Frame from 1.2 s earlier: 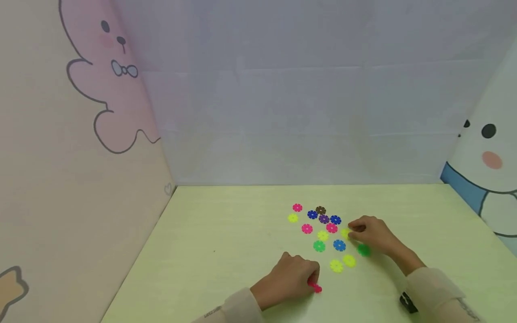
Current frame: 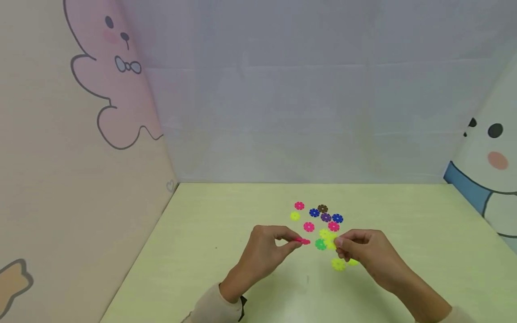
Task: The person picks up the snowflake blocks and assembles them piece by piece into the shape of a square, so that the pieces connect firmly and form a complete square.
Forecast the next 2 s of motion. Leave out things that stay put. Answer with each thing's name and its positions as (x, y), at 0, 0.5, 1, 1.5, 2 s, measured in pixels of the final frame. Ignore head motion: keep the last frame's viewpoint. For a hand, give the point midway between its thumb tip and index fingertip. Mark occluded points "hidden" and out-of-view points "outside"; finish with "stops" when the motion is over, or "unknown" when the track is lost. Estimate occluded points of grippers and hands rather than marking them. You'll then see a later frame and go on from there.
pink snowflake block: (304, 241) (307, 248) (308, 253) (308, 257) (306, 260)
yellow snowflake block: (331, 242) (320, 250) (318, 255) (319, 258) (318, 263)
left hand: (301, 244) (303, 250) (306, 255) (312, 261) (317, 263)
right hand: (334, 244) (323, 251) (320, 256) stops

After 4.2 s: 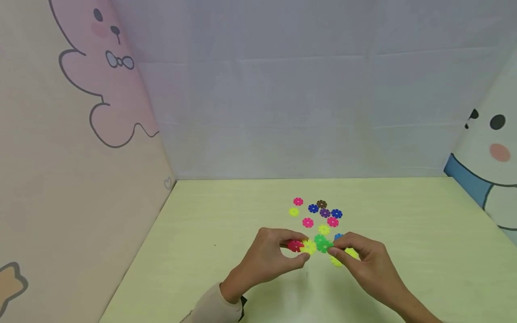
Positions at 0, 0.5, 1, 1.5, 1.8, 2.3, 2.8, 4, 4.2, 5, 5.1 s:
pink snowflake block: (296, 245) (296, 247) (295, 248) (294, 248) (296, 247) (283, 240) (280, 240) (287, 242) (287, 242) (293, 247) (293, 247)
yellow snowflake block: (309, 248) (308, 249) (307, 248) (306, 248) (309, 248) (295, 241) (291, 241) (298, 243) (299, 244) (302, 248) (301, 248)
green snowflake block: (324, 245) (322, 247) (320, 247) (318, 247) (320, 247) (306, 240) (302, 240) (310, 244) (312, 245) (313, 250) (313, 250)
yellow snowflake block: (352, 254) (352, 254) (352, 254) (352, 254) (352, 254) (352, 254) (349, 254) (326, 246) (324, 248) stops
left hand: (309, 250) (310, 251) (307, 252) (308, 253) (311, 253) (297, 244) (293, 244) (301, 245) (301, 246) (304, 253) (304, 253)
right hand: (327, 251) (324, 252) (321, 252) (319, 252) (322, 251) (359, 243) (348, 255) (329, 249) (327, 251) stops

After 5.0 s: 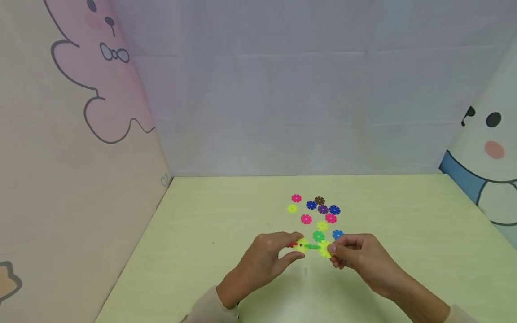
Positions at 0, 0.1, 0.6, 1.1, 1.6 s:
yellow snowflake block: (301, 245) (301, 245) (300, 248) (302, 249) (296, 256)
green snowflake block: (313, 247) (312, 247) (311, 249) (313, 250) (306, 257)
yellow snowflake block: (325, 249) (324, 248) (324, 251) (322, 251) (316, 259)
left hand: (304, 249) (304, 250) (303, 252) (305, 253) (316, 262)
right hand: (326, 250) (326, 250) (325, 252) (324, 252) (319, 259)

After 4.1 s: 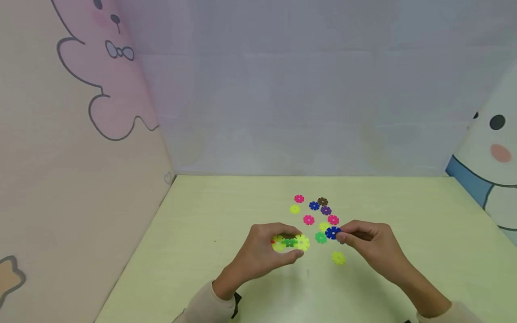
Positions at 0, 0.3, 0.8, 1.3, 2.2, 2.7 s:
pink snowflake block: (272, 240) (277, 240) (278, 242) (280, 246) (283, 268) (286, 272)
yellow snowflake block: (279, 243) (283, 244) (284, 245) (287, 249) (289, 264) (291, 269)
green snowflake block: (290, 242) (294, 242) (295, 245) (296, 249) (302, 259) (298, 265)
yellow snowflake block: (302, 242) (307, 244) (307, 247) (308, 251) (307, 254) (301, 258)
dark blue snowflake block: (333, 232) (324, 243) (320, 247) (319, 251) (313, 247) (307, 250)
right hand: (336, 236) (328, 246) (323, 249) (320, 254) (314, 250) (309, 242)

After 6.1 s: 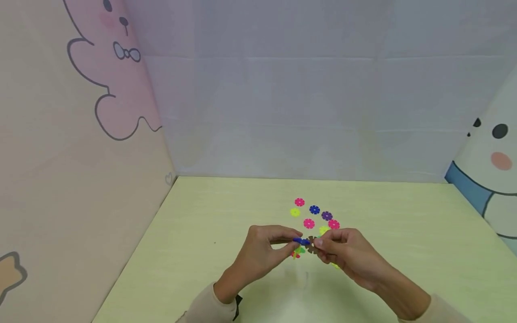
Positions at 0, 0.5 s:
left hand: (301, 243) (310, 251)

